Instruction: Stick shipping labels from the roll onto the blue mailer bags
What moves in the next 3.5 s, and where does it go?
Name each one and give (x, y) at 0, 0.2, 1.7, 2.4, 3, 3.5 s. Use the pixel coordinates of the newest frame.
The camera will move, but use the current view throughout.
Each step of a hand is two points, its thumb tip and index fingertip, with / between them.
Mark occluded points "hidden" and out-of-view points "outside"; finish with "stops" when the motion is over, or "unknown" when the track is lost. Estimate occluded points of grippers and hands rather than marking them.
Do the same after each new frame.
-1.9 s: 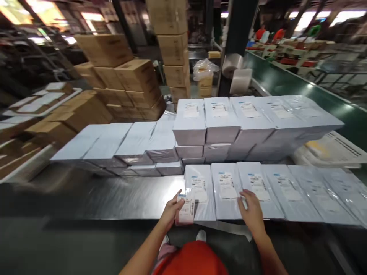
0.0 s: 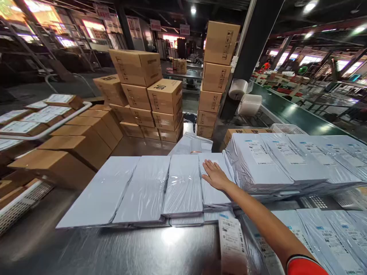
strip of white shipping labels: (207, 259) (205, 250) hidden outside (124, 255) (95, 267)
right hand: (203, 169)/(204, 159) (204, 171)/(209, 159) (175, 176)/(182, 162) (151, 221)/(154, 212) (144, 180)/(144, 180) (133, 184)/(145, 167)

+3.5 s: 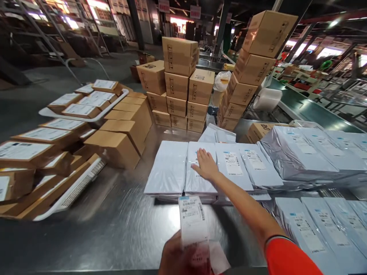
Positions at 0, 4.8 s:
blue mailer bag: (168, 168) (156, 260)
blue mailer bag: (200, 168) (191, 266)
blue mailer bag: (233, 167) (234, 268)
blue mailer bag: (260, 165) (276, 266)
right hand: (191, 168)/(196, 155) outside/(278, 255)

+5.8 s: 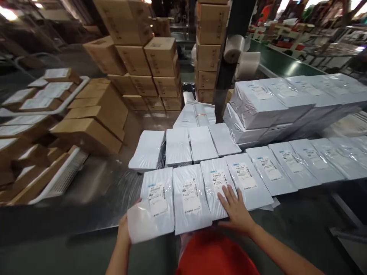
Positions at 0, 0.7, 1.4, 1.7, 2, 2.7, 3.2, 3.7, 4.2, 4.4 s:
strip of white shipping labels: hidden outside outside (155, 271) (152, 255) outside (134, 274) (135, 263) (118, 202) (131, 176)
blue mailer bag: (191, 197) (189, 191) stops
right hand: (217, 220)/(215, 195) (193, 244)/(186, 215) outside outside/(169, 271) (159, 258)/(156, 244) (132, 271)/(132, 269) (138, 271)/(135, 268) (128, 257)/(133, 249) (129, 157)/(129, 158) (150, 137)/(150, 138)

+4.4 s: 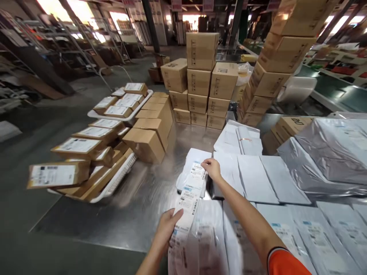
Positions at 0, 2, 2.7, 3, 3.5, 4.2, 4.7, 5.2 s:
strip of white shipping labels: (186, 210) outside (238, 218) (242, 229) (251, 249) outside (268, 216) (272, 237)
right hand: (202, 163)/(202, 164) outside (227, 163)/(226, 164) (221, 172)/(221, 161) (232, 193)/(222, 192) (301, 243)/(298, 242) (248, 167)/(248, 165) (244, 179)/(242, 168)

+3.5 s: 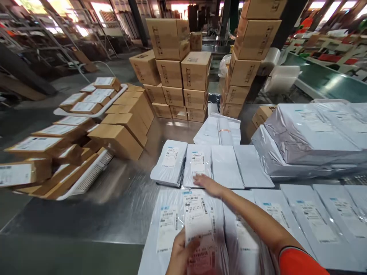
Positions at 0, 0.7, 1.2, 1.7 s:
strip of white shipping labels: (199, 229) (256, 257) (233, 200) (229, 218)
left hand: (200, 236)/(202, 229) (255, 229)/(243, 221) (239, 207)/(239, 214) (234, 227)/(234, 229)
right hand: (196, 181)/(191, 181) (245, 219)/(243, 219) (222, 156)/(221, 154) (217, 168)/(216, 157)

